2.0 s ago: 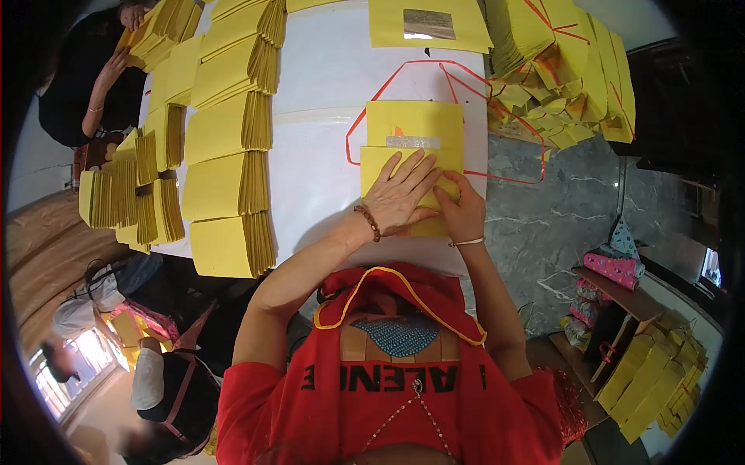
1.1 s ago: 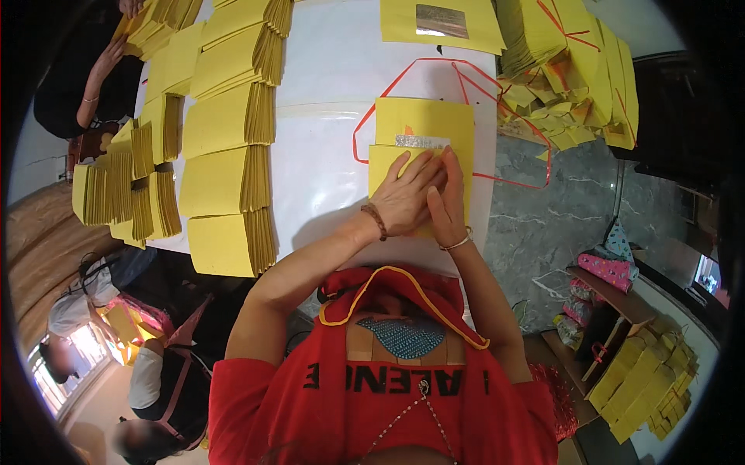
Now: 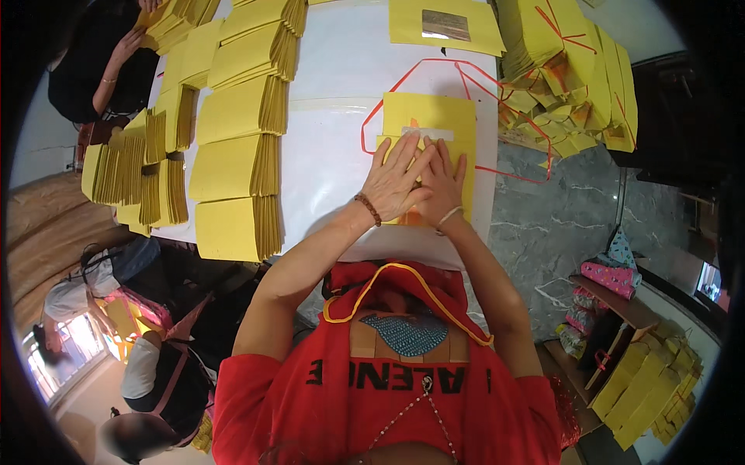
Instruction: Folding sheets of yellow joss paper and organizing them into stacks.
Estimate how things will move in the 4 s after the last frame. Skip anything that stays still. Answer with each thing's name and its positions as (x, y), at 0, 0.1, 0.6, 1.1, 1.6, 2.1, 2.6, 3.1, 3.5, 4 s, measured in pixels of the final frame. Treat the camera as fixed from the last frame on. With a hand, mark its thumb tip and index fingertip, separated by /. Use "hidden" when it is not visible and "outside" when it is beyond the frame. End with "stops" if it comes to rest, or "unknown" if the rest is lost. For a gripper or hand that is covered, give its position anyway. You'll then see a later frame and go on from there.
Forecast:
folded yellow joss paper bundle: (424, 174) (425, 170) (426, 162) (421, 174) (392, 37) outside outside stops
left hand: (429, 192)/(429, 146) (433, 199)/(432, 149) (435, 211)/(428, 153) (423, 204)/(436, 178) (376, 77)/(382, 57) outside (343, 2)/outside (352, 1)/outside (352, 5)/outside (352, 5)/outside
right hand: (417, 180)/(422, 146) (442, 175)/(445, 145) (432, 166)/(439, 137) (437, 159)/(443, 131) (436, 155)/(454, 121) (418, 180)/(425, 150) stops

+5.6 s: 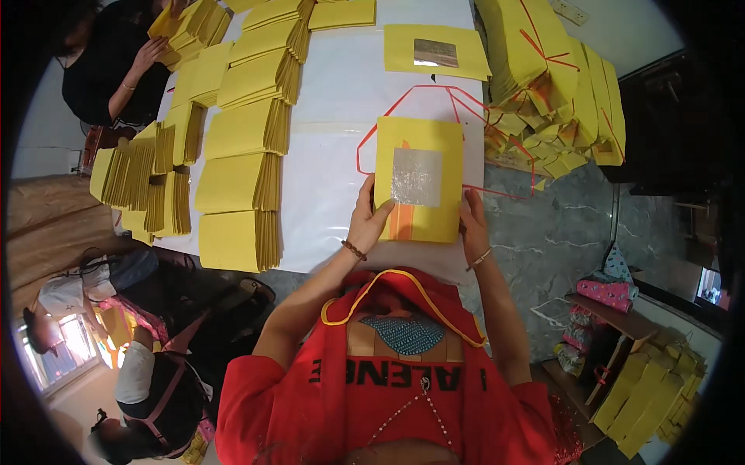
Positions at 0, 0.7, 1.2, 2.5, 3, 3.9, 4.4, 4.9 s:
folded yellow joss paper bundle: hidden (419, 178) (419, 176) (419, 172) (420, 172) (417, 195) stops
stack of silver-foil joss paper: (418, 178) (419, 149) stops
left hand: (393, 203)/(377, 174) (387, 233)/(387, 221) (385, 213)/(380, 212) (385, 203)/(381, 207) (380, 210)/(386, 188) (376, 215)/(379, 207) (376, 194)/(375, 199) (375, 192)/(374, 194)
right hand: (461, 204)/(470, 188) (447, 212)/(442, 209) (457, 210)/(443, 204) (444, 221)/(444, 197) (446, 213)/(444, 196) (443, 234)/(443, 219) (445, 211)/(453, 195) (445, 210)/(453, 194)

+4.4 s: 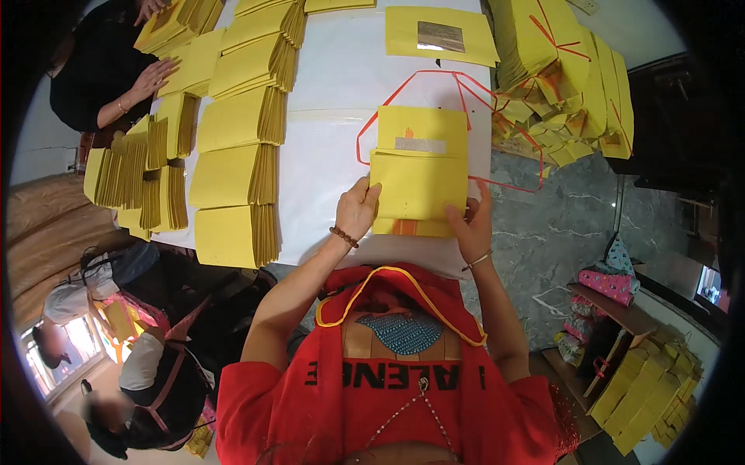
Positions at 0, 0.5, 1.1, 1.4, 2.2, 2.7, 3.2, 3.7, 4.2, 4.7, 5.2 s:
left hand: (376, 185)/(376, 191) (375, 183)/(374, 185) (376, 182)/(368, 183) (377, 192)/(364, 174) (431, 233)/(444, 190) (435, 235)/(444, 192) (411, 199)/(431, 172) (411, 208)/(423, 184) (400, 193)/(405, 167) (384, 208)/(367, 172) (395, 217)/(411, 191)
right hand: (449, 205)/(457, 188) (448, 203)/(457, 187) (443, 198)/(453, 190) (444, 199)/(453, 192) (443, 199)/(451, 192) (454, 216)/(463, 199) (416, 242)/(425, 211) (410, 204)/(418, 172) (409, 204)/(426, 165) unknown

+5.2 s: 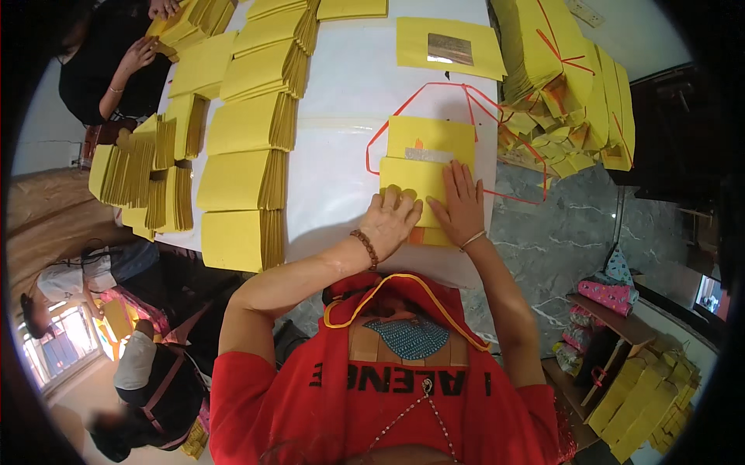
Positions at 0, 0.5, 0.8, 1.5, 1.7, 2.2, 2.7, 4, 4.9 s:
folded yellow joss paper bundle: (427, 193) (423, 160) (375, 12) (355, 9) (355, 9) (356, 11) (355, 10) stops
stack of silver-foil joss paper: (431, 151) (431, 151) (431, 151) (431, 151) (431, 151) (431, 151) (431, 151) (427, 181) (427, 182)
left hand: (400, 226)/(417, 201) (409, 179)/(415, 164) (350, 31)/(366, 9) (344, 20)/(358, 6) (346, 23)/(359, 7) (345, 25)/(351, 8) (369, 29)/(347, 12) (401, 206)/(378, 178) (396, 243)/(403, 215)
right hand: (433, 201)/(450, 166) (495, 182)/(497, 165) (476, 189)/(480, 177) (468, 197)/(470, 187) (471, 194)/(472, 187) (470, 193)/(473, 187) (470, 197)/(472, 190) (474, 196)/(480, 180) (455, 225)/(457, 209)

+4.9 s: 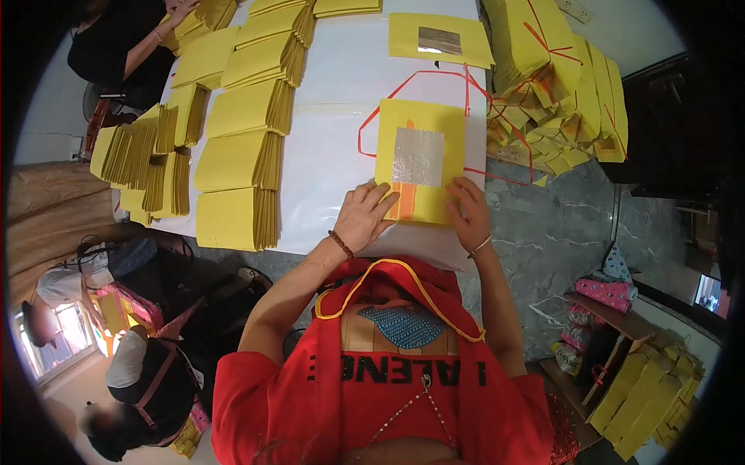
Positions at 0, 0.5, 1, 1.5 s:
left hand: (389, 224)/(396, 194) (390, 219)/(394, 197) (391, 205)/(386, 201) (388, 199)/(385, 198)

